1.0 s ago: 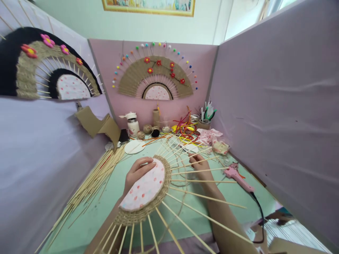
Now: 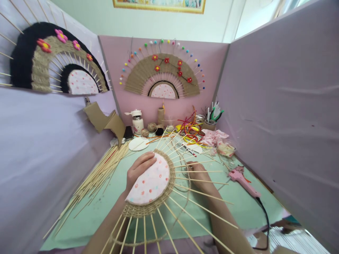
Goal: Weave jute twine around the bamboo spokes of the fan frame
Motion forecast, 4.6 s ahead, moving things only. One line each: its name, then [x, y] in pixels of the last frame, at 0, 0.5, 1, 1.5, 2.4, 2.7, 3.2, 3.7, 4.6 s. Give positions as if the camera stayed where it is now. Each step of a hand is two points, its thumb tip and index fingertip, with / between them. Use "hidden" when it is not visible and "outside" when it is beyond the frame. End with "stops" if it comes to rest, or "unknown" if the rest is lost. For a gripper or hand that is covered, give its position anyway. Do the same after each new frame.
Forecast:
pink hot glue gun: [243, 181] [243, 181] [239, 178] [247, 159] [192, 149] stops
right hand: [188, 167]/[185, 165] [231, 172]/[234, 168] [234, 178]/[242, 179] [246, 161]/[239, 161] [200, 148]/[199, 158] stops

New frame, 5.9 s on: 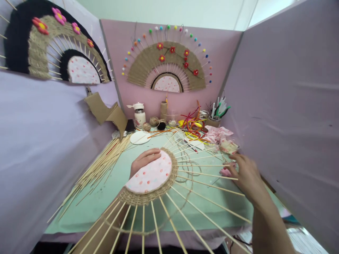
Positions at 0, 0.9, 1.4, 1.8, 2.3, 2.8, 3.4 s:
bamboo fan frame with pink dotted center: [154, 178] [152, 184] stops
pink hot glue gun: [231, 171] [237, 178] stops
right hand: [224, 162]/[225, 158] [202, 139]/[204, 136] [202, 140]/[203, 138] [200, 140]/[201, 139] [178, 157]/[179, 155] [186, 151]/[185, 147] [194, 151]/[191, 153]

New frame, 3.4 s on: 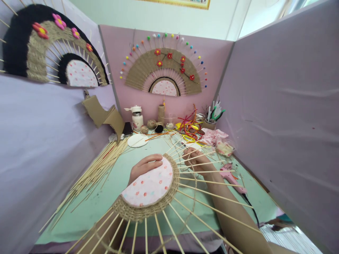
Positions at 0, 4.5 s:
bamboo fan frame with pink dotted center: [152, 189] [128, 147]
pink hot glue gun: [233, 180] [227, 173]
jute twine strand: [190, 168] [181, 167]
left hand: [156, 173]/[163, 164] [147, 157]/[146, 158]
right hand: [191, 154]/[188, 155] [222, 169]/[225, 168]

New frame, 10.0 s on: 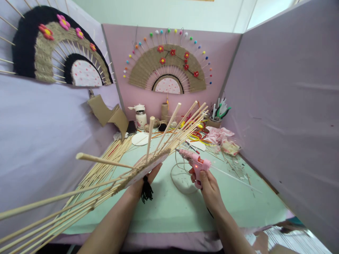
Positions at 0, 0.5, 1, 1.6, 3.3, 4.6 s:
bamboo fan frame with pink dotted center: hidden hidden [137, 156] [133, 146] hidden [140, 156]
pink hot glue gun: [198, 165] [198, 165] [196, 168] [240, 179] [247, 181] [247, 181]
jute twine strand: [181, 171] [181, 171] [181, 171] [181, 171] [187, 165] [181, 166]
right hand: [201, 169]/[191, 172] [200, 169]/[191, 172] [200, 172]/[190, 175] [241, 178]/[243, 176] [196, 147]/[197, 148] [179, 152]/[178, 153]

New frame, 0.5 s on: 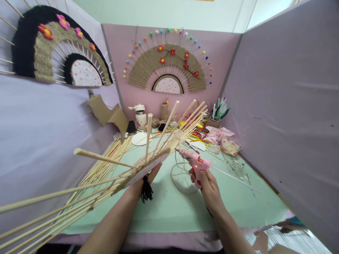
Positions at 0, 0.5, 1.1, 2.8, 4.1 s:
bamboo fan frame with pink dotted center: hidden [137, 156] [133, 146] hidden [140, 156]
pink hot glue gun: [198, 165] [196, 168] [240, 178] [246, 181] [246, 181]
jute twine strand: [181, 171] [181, 171] [181, 171] [187, 165] [181, 166]
right hand: [200, 169]/[191, 172] [200, 172]/[190, 175] [241, 178]/[243, 176] [196, 147]/[196, 148] [179, 152]/[178, 152]

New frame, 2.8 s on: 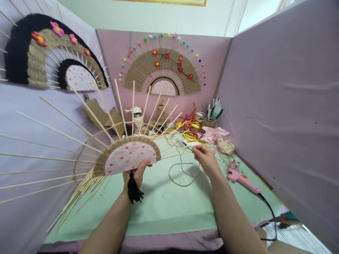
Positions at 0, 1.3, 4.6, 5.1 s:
right hand: [192, 147]/[193, 149] [176, 153]/[175, 154] [181, 152]/[178, 151] [179, 153]/[177, 153]

